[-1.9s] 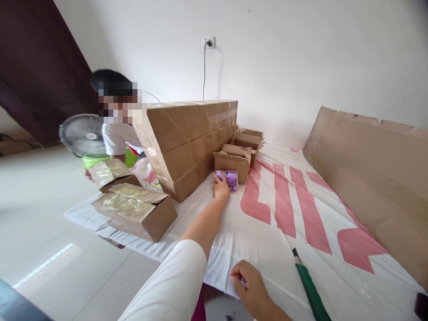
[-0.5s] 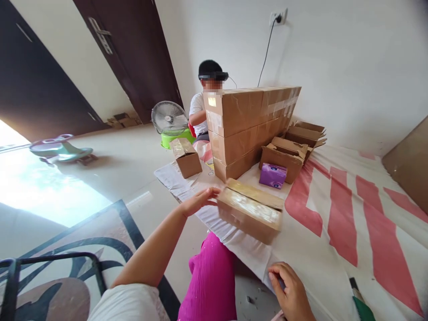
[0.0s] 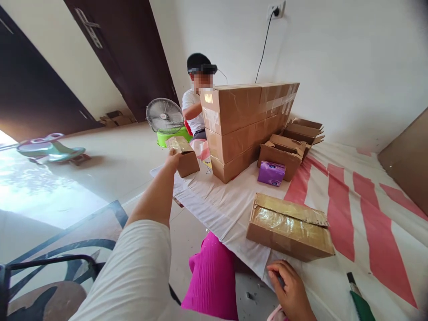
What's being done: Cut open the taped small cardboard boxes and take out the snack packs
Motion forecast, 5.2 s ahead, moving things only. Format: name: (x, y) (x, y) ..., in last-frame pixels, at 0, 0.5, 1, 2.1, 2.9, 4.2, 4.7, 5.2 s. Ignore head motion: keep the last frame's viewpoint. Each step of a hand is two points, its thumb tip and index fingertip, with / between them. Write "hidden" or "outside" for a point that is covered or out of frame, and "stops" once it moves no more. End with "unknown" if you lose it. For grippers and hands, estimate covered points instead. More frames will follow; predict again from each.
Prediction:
small taped cardboard box: (289, 227) (289, 227) (289, 227) (287, 225) (308, 235) (311, 235) (316, 238) (319, 251)
small taped cardboard box: (183, 156) (186, 157) (186, 157) (213, 188) stops
left hand: (182, 154)/(177, 148) (177, 156)/(178, 153) (183, 157)/(185, 156) (262, 225)/(262, 215) (281, 241)/(283, 236) (284, 239)/(287, 234) (289, 247)/(300, 245) (283, 263)/(287, 270)
right hand: (271, 270)/(267, 272) (271, 271)/(267, 273) (272, 272)/(268, 274) (280, 278)/(278, 277) (325, 250)/(321, 248) (337, 255)/(329, 250) (370, 305)/(370, 296) unknown

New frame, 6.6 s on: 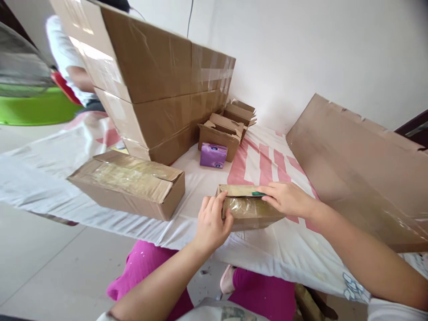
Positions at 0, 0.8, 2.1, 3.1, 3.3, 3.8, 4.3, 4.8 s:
small taped cardboard box: (249, 207) (253, 215) (235, 229) (266, 239) (264, 240) (264, 245) (267, 247) (256, 219)
green utility knife: (259, 193) (298, 237) (314, 254) stops
pastel wipes pack with white lid: (244, 213) (244, 213) (244, 213) (244, 213) (244, 213) (254, 233) (270, 231) (330, 217)
left hand: (226, 209)/(229, 193) (236, 247)/(238, 237) (206, 219)/(208, 216) (243, 235)/(249, 220) (245, 236)/(248, 202) (239, 220)/(245, 206) (239, 223)/(246, 208) (236, 220)/(234, 221)
right hand: (264, 196)/(254, 192) (297, 236)/(293, 225) (264, 260)/(264, 251) (303, 244)/(291, 240) (309, 235)/(306, 231) (260, 245)/(256, 227) (285, 231)/(277, 222) (343, 220)/(354, 213)

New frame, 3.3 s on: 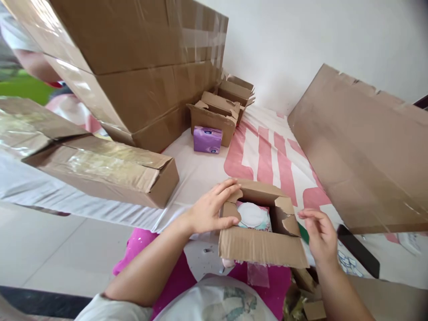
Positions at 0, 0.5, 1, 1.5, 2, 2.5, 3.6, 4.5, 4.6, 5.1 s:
small taped cardboard box: (259, 226) (259, 231) (261, 233) (251, 206) (238, 182) (238, 185) stops
pastel wipes pack with white lid: (253, 217) (250, 219) (265, 219) (332, 202) (282, 226) (284, 258) stops
left hand: (239, 223)/(243, 188) (233, 207)/(240, 193) (233, 210)/(241, 194) (229, 207)/(228, 208) (216, 173)/(208, 188) (218, 180)/(208, 196) (226, 198)/(221, 208) stops
right hand: (307, 219)/(304, 216) (257, 229)/(253, 212) (282, 216)/(273, 208) (343, 204)/(357, 197) (291, 232)/(292, 224) (259, 208)/(258, 200) (268, 178)/(266, 181) (252, 195)/(245, 192) (249, 195)/(245, 191) (260, 179)/(256, 179)

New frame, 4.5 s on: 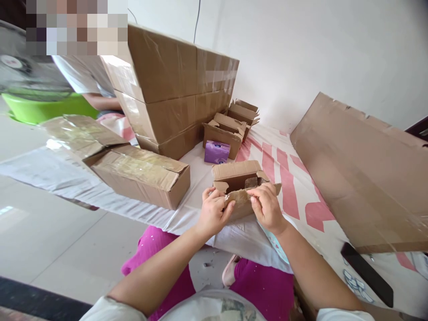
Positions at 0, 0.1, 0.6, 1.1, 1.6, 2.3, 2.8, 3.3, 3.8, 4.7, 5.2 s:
right hand: (254, 198)/(248, 194) (251, 197)/(248, 194) (261, 185)/(257, 184) (274, 186)/(266, 184) (247, 216)/(245, 211) (257, 199)/(257, 203) (253, 203)/(247, 206) (268, 202)/(264, 195) (252, 189)/(246, 194) (259, 205)/(246, 201) (280, 181)/(278, 184)

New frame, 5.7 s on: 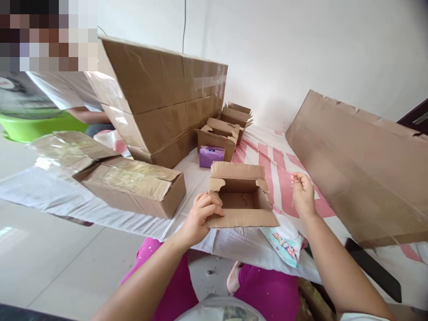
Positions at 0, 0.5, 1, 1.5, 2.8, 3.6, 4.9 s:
small taped cardboard box: (241, 196) (238, 215) (237, 217) (254, 211) (254, 214) (253, 214) (259, 179)
left hand: (221, 212)/(224, 217) (202, 212)/(212, 218) (209, 204)/(219, 195) (229, 208)/(239, 201) (230, 206)/(239, 200) (230, 207)/(239, 201) (239, 229)/(243, 221)

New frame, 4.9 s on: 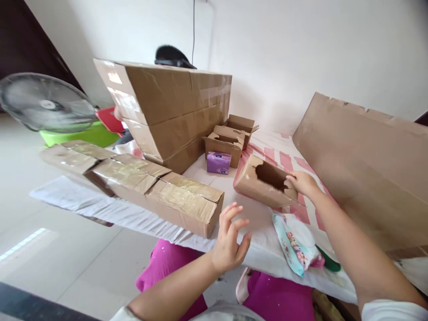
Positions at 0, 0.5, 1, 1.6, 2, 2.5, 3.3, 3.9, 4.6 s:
small taped cardboard box: (265, 183) (219, 174) stops
pastel wipes pack with white lid: (296, 243) (296, 243) (296, 243) (311, 245) (312, 191) (285, 202) (265, 230) (262, 155) (223, 171)
left hand: (245, 231)/(249, 223) (246, 241)/(252, 236) (248, 240)/(251, 240) (280, 213)/(277, 207) (279, 180)/(277, 175) (261, 197)/(257, 192) (243, 237)/(246, 226) (243, 237)/(244, 225) (243, 238)/(244, 230)
right hand: (286, 178)/(284, 181) (237, 163)/(239, 166) (302, 192)/(296, 192) (308, 262)/(308, 268) (307, 199)/(307, 199) (290, 208)/(288, 204) (269, 236)/(265, 220) (262, 164)/(272, 147) (245, 167)/(246, 163)

